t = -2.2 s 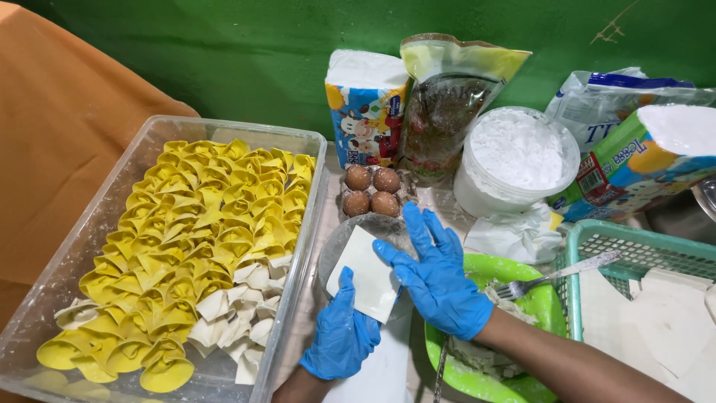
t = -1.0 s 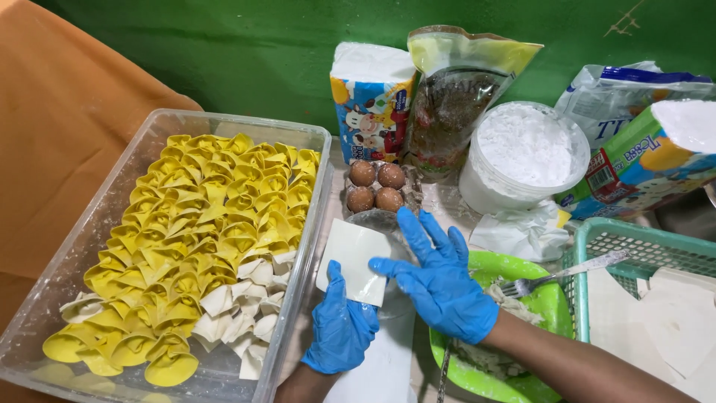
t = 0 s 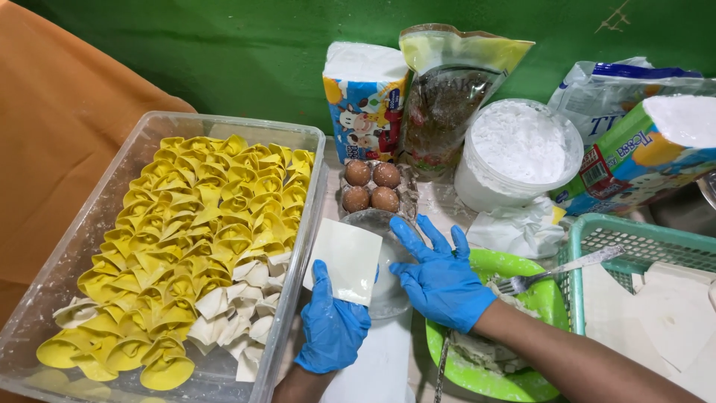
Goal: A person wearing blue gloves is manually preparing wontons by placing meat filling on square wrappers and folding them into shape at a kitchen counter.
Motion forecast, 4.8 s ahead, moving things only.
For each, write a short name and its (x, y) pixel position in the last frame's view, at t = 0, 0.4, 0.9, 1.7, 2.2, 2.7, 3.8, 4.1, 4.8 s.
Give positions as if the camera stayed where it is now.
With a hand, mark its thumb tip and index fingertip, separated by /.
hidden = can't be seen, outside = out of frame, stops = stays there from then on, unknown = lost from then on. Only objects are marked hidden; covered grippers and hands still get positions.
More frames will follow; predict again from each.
white square wonton wrapper: (343, 261) (350, 264) (363, 268) (363, 269) (371, 277) (366, 279) (373, 280) (371, 280) (362, 279)
left hand: (314, 269)/(345, 248) (321, 269)/(355, 255) (345, 278)/(332, 256) (328, 268)/(372, 275) (334, 277)/(378, 279) (344, 275)/(363, 253) (392, 317)/(377, 257) (393, 314)/(385, 260) (381, 309)/(372, 253)
right hand: (403, 275)/(389, 279) (410, 265)/(385, 238) (387, 292)/(359, 262) (415, 255)/(392, 228) (393, 276)/(366, 261) (381, 315)/(350, 290) (391, 306)/(356, 288) (386, 307)/(354, 284) (385, 308)/(353, 286)

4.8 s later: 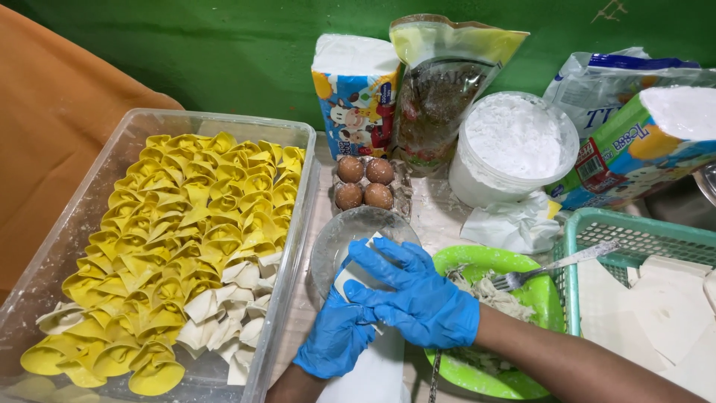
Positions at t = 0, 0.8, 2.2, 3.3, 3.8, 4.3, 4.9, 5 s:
white square wonton wrapper: (357, 276) (353, 287) (353, 271) (362, 272) (354, 264) (349, 265) stops
left hand: (377, 307)/(367, 250) (375, 312)/(368, 260) (328, 266)/(359, 272) (340, 273)/(332, 262) (328, 268)/(356, 247) (325, 267)/(355, 246) (317, 267)/(344, 242) (324, 267)/(342, 242)
right hand: (380, 306)/(348, 285) (385, 298)/(351, 269) (380, 307)/(346, 291) (379, 303)/(348, 276) (375, 319)/(343, 297) (379, 304)/(349, 278) (423, 234)/(400, 243) (428, 229)/(402, 241)

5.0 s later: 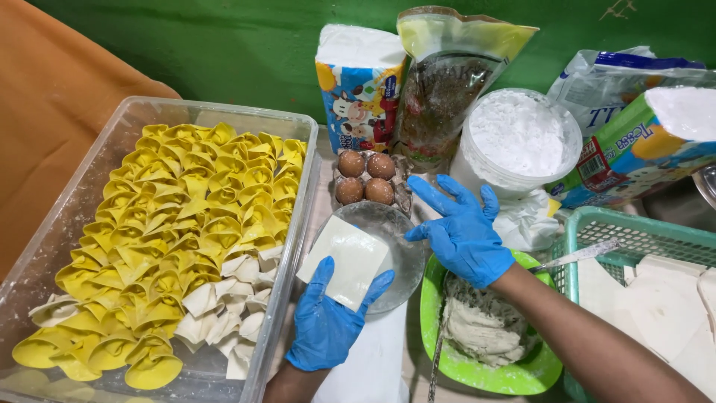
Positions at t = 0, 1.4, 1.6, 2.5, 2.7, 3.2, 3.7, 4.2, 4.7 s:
white square wonton wrapper: (345, 262) (365, 310) (385, 320) (400, 303) (402, 304) (401, 307) (400, 302) (399, 304) (398, 309)
metal fork: (555, 263) (540, 265) (544, 262) (518, 268) (487, 274) (469, 277) (489, 271) (473, 272) (469, 276)
dollop of meat filling: hidden hidden hidden (449, 283) (417, 304) (410, 309) (404, 300) (401, 303) hidden
left hand: (324, 262)/(342, 237) (339, 298)/(360, 273) (359, 307)/(376, 292) (377, 294)/(397, 273) (381, 294)/(405, 272) (386, 296)/(416, 279) (378, 289)/(405, 277) (384, 298)/(401, 273) (414, 306)/(419, 286)
right hand: (429, 225)/(402, 237) (483, 252)/(487, 249) (506, 273)/(519, 275) (485, 268)/(473, 266) (440, 290)/(443, 287) (418, 297)/(450, 287) (414, 290)/(460, 281) (406, 299)/(442, 276) (405, 303)/(431, 280)

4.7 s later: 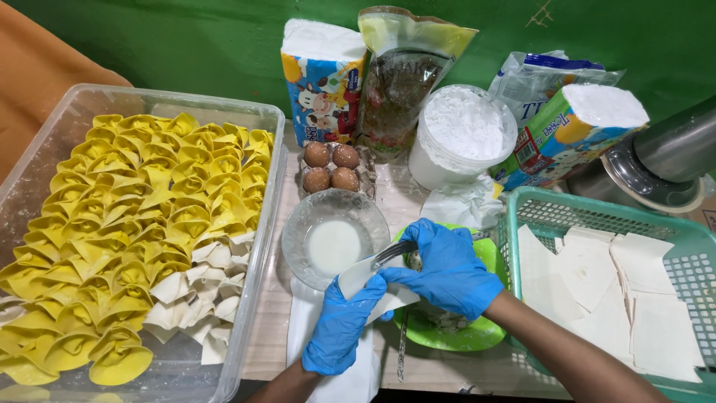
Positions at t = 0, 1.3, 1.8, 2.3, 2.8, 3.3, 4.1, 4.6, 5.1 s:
white square wonton wrapper: (371, 282) (368, 272) (380, 285) (377, 257) (365, 266) (343, 267) (355, 251) (372, 246) (368, 257)
metal fork: (434, 242) (501, 252) stops
left hand: (386, 277)/(389, 260) (368, 271)/(380, 252) (379, 279)/(384, 255) (339, 253)/(358, 236) (331, 248)/(348, 229) (321, 251)/(337, 230) (360, 257)/(330, 215) (365, 263)/(371, 257) (386, 275)/(378, 238)
right hand: (378, 275)/(399, 254) (405, 283)/(374, 267) (411, 267)/(394, 215) (382, 237)/(380, 231) (377, 246)/(362, 236) (368, 277)/(347, 269) (365, 266)/(359, 233) (369, 260)/(370, 235) (370, 253)/(371, 243)

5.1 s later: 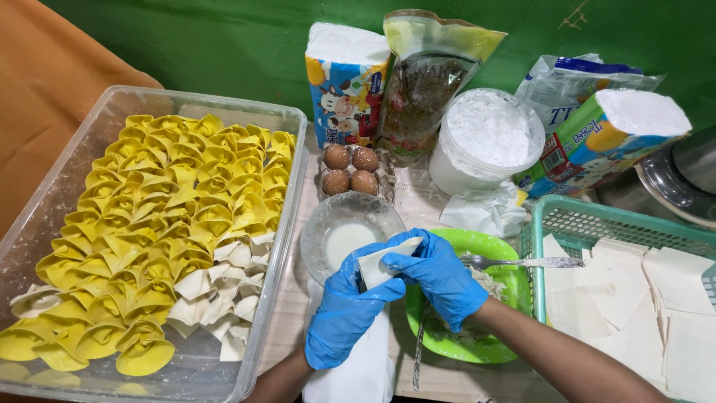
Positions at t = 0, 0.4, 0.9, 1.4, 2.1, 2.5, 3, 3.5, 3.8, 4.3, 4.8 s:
white square wonton wrapper: (383, 262) (381, 261) (381, 263) (377, 263) (357, 253) (363, 255) (362, 253) (361, 239) (365, 252) (366, 256) (336, 246)
left hand: (400, 282)/(393, 243) (390, 270)/(393, 253) (372, 266)/(375, 251) (381, 271)/(373, 247) (351, 275)/(345, 251) (355, 276)/(351, 271) (372, 261)/(355, 228) (362, 250)/(352, 237) (368, 253)/(363, 235) (365, 255)/(355, 246) (353, 250)/(337, 227)
right hand: (384, 258)/(386, 248) (391, 255)/(394, 244) (397, 251)/(398, 250) (392, 255)/(394, 239) (362, 239)/(369, 247) (370, 245)/(373, 238) (369, 247)/(374, 245) (360, 246)/(375, 246) (366, 235)/(398, 244) (384, 217)/(367, 226) (361, 255)/(354, 231)

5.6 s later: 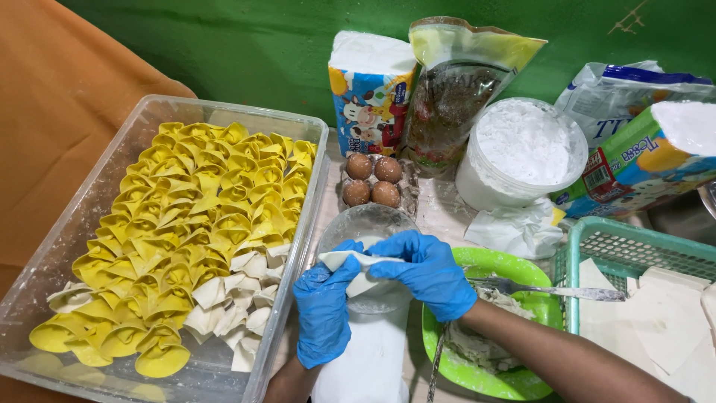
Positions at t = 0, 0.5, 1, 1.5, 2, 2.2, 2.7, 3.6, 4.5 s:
white square wonton wrapper: (360, 268) (361, 268) (367, 270) (377, 293) (377, 292) (377, 293) (355, 265) (366, 269) (372, 261)
left hand: (357, 262)/(352, 245) (370, 269)/(362, 250) (359, 260)/(362, 241) (370, 269)/(360, 243) (365, 269)/(360, 247) (367, 272)/(360, 249) (345, 259)/(334, 237) (359, 270)/(358, 250) (370, 272)/(375, 261)
right hand: (372, 269)/(375, 251) (378, 261)/(377, 251) (391, 239)/(390, 232) (406, 254)/(408, 259) (376, 256)/(364, 260) (391, 259)/(368, 261) (366, 276)/(366, 256) (370, 273)/(364, 252) (375, 270)/(368, 239)

